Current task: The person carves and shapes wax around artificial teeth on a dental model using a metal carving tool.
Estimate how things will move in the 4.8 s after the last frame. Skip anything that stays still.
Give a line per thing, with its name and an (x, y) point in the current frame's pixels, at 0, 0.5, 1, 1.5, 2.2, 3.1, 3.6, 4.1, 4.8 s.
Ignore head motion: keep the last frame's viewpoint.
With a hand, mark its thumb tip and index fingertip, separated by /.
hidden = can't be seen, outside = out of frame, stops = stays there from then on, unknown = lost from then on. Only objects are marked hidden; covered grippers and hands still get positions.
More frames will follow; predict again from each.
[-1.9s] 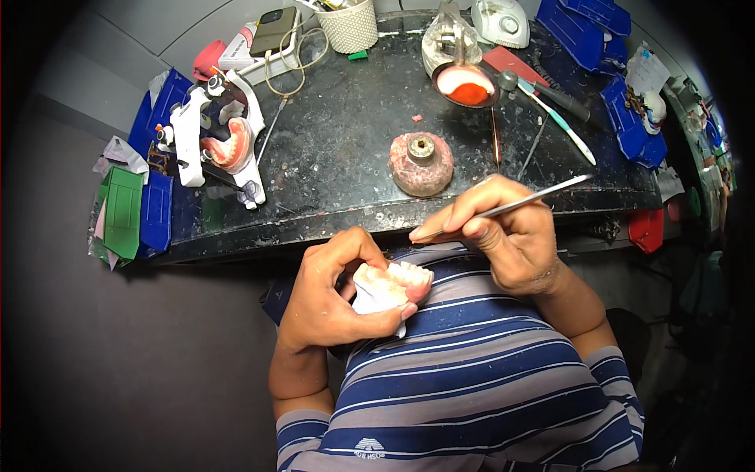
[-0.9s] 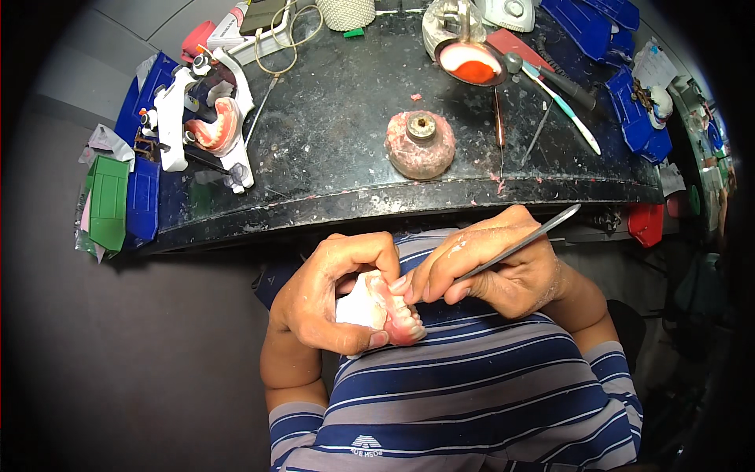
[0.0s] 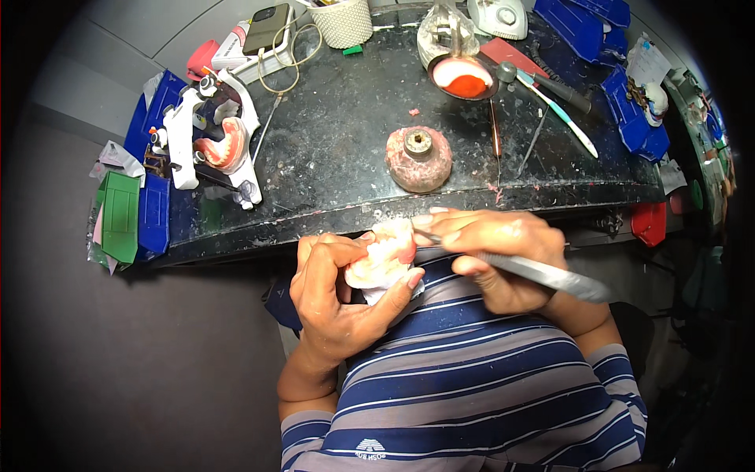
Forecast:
white dental model with pink wax denture: (382, 261) (378, 268) (378, 268) (377, 261) (379, 251) (378, 249) (383, 244) (382, 244) (387, 270)
metal carving tool: (514, 264) (493, 310) (492, 311) (484, 313) (483, 296) (470, 306) (488, 265) (487, 264) (526, 248)
left hand: (410, 274)/(368, 257) (408, 278)/(365, 260) (411, 279)/(364, 259) (405, 270)/(366, 256) (411, 260)/(368, 255) (407, 260)/(371, 254) (405, 260)/(370, 253) (407, 257)/(374, 252) (413, 280)/(366, 260)
right hand: (450, 263)/(449, 239) (427, 291)/(408, 270) (427, 291)/(408, 273) (429, 288)/(420, 258) (434, 270)/(417, 246) (420, 273)/(409, 253) (429, 260)/(419, 244) (432, 257)/(419, 245) (465, 245)/(463, 229)

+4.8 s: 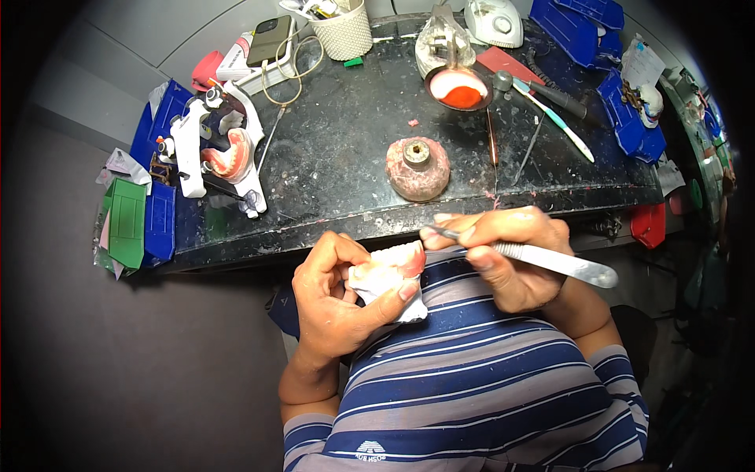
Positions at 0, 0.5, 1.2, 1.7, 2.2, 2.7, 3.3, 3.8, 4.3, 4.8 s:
white dental model with pink wax denture: (387, 276) (385, 289) (385, 293) (386, 292) (385, 292) (387, 293) (388, 293) (390, 299) (393, 304) (397, 322)
metal carving tool: (519, 251) (500, 288) (497, 289) (497, 289) (494, 288) (497, 247) (492, 250) (487, 242) (486, 243) (488, 233)
left hand: (412, 285)/(367, 267) (412, 295)/(369, 276) (410, 300)/(369, 280) (410, 300)/(369, 280) (408, 298)/(368, 280) (414, 307)/(375, 285) (414, 306)/(376, 286) (415, 313)/(378, 290) (415, 321)/(380, 294) (405, 339)/(383, 297)
right hand: (461, 250)/(459, 235) (434, 291)/(431, 277) (434, 291)/(431, 277) (435, 291)/(430, 279) (437, 285)/(429, 276) (440, 267)/(434, 261) (440, 272)/(430, 269) (442, 273)/(436, 270) (445, 274)/(438, 276) (449, 273)/(444, 274)

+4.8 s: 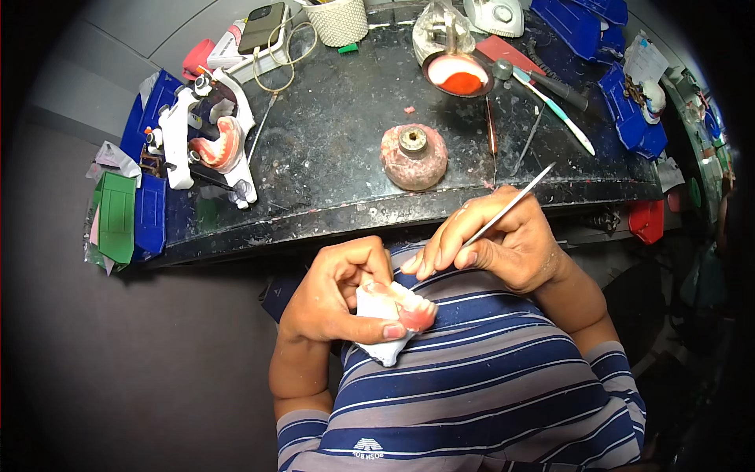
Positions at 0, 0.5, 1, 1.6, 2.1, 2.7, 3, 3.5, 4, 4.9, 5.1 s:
white dental model with pink wax denture: (392, 316) (395, 327) (397, 330) (385, 259) (378, 265) (377, 266) (377, 266) (382, 260) (378, 261) stops
metal carving tool: (488, 225) (484, 246) (486, 245) (531, 241) (493, 311) (488, 313) (484, 312) (480, 287) (481, 307) stops
left hand: (400, 334)/(378, 290) (386, 345)/(388, 293) (387, 351)/(391, 298) (414, 271)/(366, 257) (409, 277)/(361, 264) (407, 278)/(359, 266) (407, 275)/(359, 266) (409, 269)/(365, 268) (411, 270)/(361, 271) (407, 273)/(356, 268) (405, 272)/(356, 265)
right hand: (447, 266)/(441, 267) (446, 290)/(440, 285) (449, 291)/(442, 291) (476, 249)/(474, 228) (435, 291)/(414, 271) (432, 291)/(416, 266) (433, 288)/(419, 262) (441, 269)/(427, 239) (430, 280)/(412, 264) (427, 282)/(416, 256) (431, 282)/(416, 257)

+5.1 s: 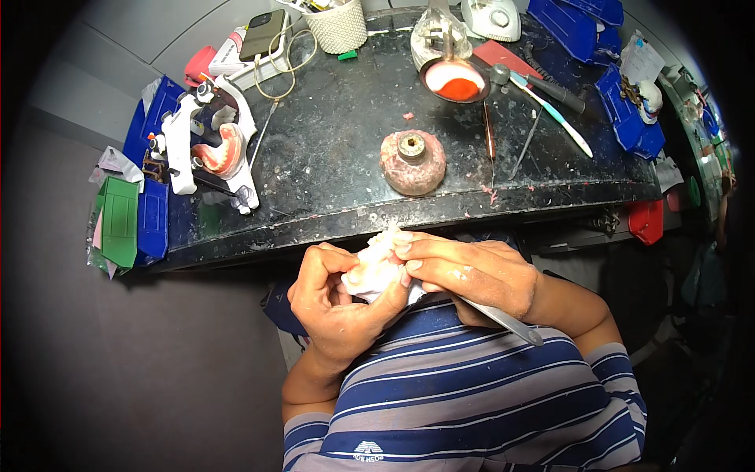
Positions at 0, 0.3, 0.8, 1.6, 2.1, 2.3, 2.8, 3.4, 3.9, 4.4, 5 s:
white dental model with pink wax denture: (376, 269) (379, 272) (381, 272) (381, 277) (381, 275) (381, 275) (382, 279) (380, 286) (379, 284) (378, 298) (376, 310)
metal carving tool: (479, 307) (477, 306) (482, 292) (478, 278) (480, 268) (508, 250) (485, 280) (489, 297) (486, 295) (493, 283) (483, 259)
left hand: (406, 276)/(358, 269) (403, 275)/(357, 269) (404, 277)/(358, 270) (403, 280)/(358, 273) (404, 281)/(359, 271) (398, 284)/(359, 261) (374, 274)/(367, 242) (381, 285)/(368, 256) (381, 283)/(369, 255) (368, 287)/(374, 263) (365, 299)/(376, 277)
right hand: (431, 285)/(416, 261) (430, 291)/(415, 263) (433, 272)/(417, 252) (432, 264)/(412, 255) (432, 261)/(421, 248) (453, 252)/(442, 237) (431, 278)/(426, 256) (424, 292)/(418, 279) (423, 290)/(417, 276) (429, 288)/(425, 278) (428, 289)/(418, 281)

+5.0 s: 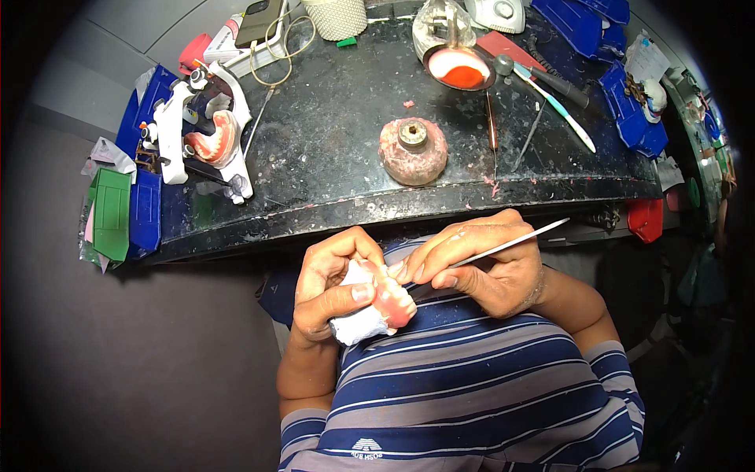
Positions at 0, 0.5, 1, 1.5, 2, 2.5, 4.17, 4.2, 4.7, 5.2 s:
white dental model with pink wax denture: (374, 304) (373, 308) (373, 311) (373, 308) (369, 279) (368, 279) (368, 259) (367, 257) (370, 253) (370, 250)
metal carving tool: (486, 253) (473, 238) (474, 241) (472, 234) (487, 295) hidden (506, 297) (504, 300) (472, 309) (464, 314)
left hand: (363, 293)/(374, 269) (356, 307)/(377, 280) (360, 305)/(375, 278) (362, 300)/(371, 275) (381, 277)/(354, 256) (376, 276)/(351, 254) (394, 271)/(346, 247) (395, 270)/(344, 247) (406, 264)/(352, 251) (399, 252)/(357, 250)
right hand: (429, 283)/(418, 275) (432, 278)/(418, 279) (431, 281)/(420, 282) (437, 267)/(422, 265) (423, 286)/(415, 267) unknown

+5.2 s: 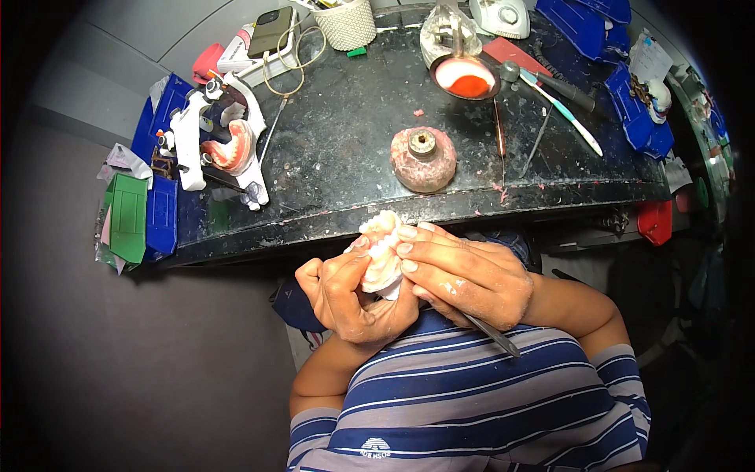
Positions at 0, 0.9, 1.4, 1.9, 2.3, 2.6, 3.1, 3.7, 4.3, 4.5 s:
white dental model with pink wax denture: (382, 255) (382, 258) (387, 257) (388, 259) (393, 266) (393, 272) (392, 297) stops
metal carving tool: (472, 317) (471, 312) (496, 277) (499, 267) (502, 256) (516, 235) (511, 295) (507, 316) (508, 312) (508, 309)
left hand: (410, 257)/(369, 255) (412, 261)/(368, 259) (426, 267)/(374, 256) (421, 267)/(376, 258) (420, 271)/(376, 260) (419, 278)/(374, 262) (416, 304)/(374, 271) (416, 303)/(374, 275) stops
right hand: (418, 287)/(414, 266) (420, 288)/(414, 261) (436, 283)/(422, 254) (437, 277)/(429, 253) (440, 271)/(429, 250) (480, 278)/(455, 236) (455, 298)/(444, 272) (436, 312)/(429, 297) stops

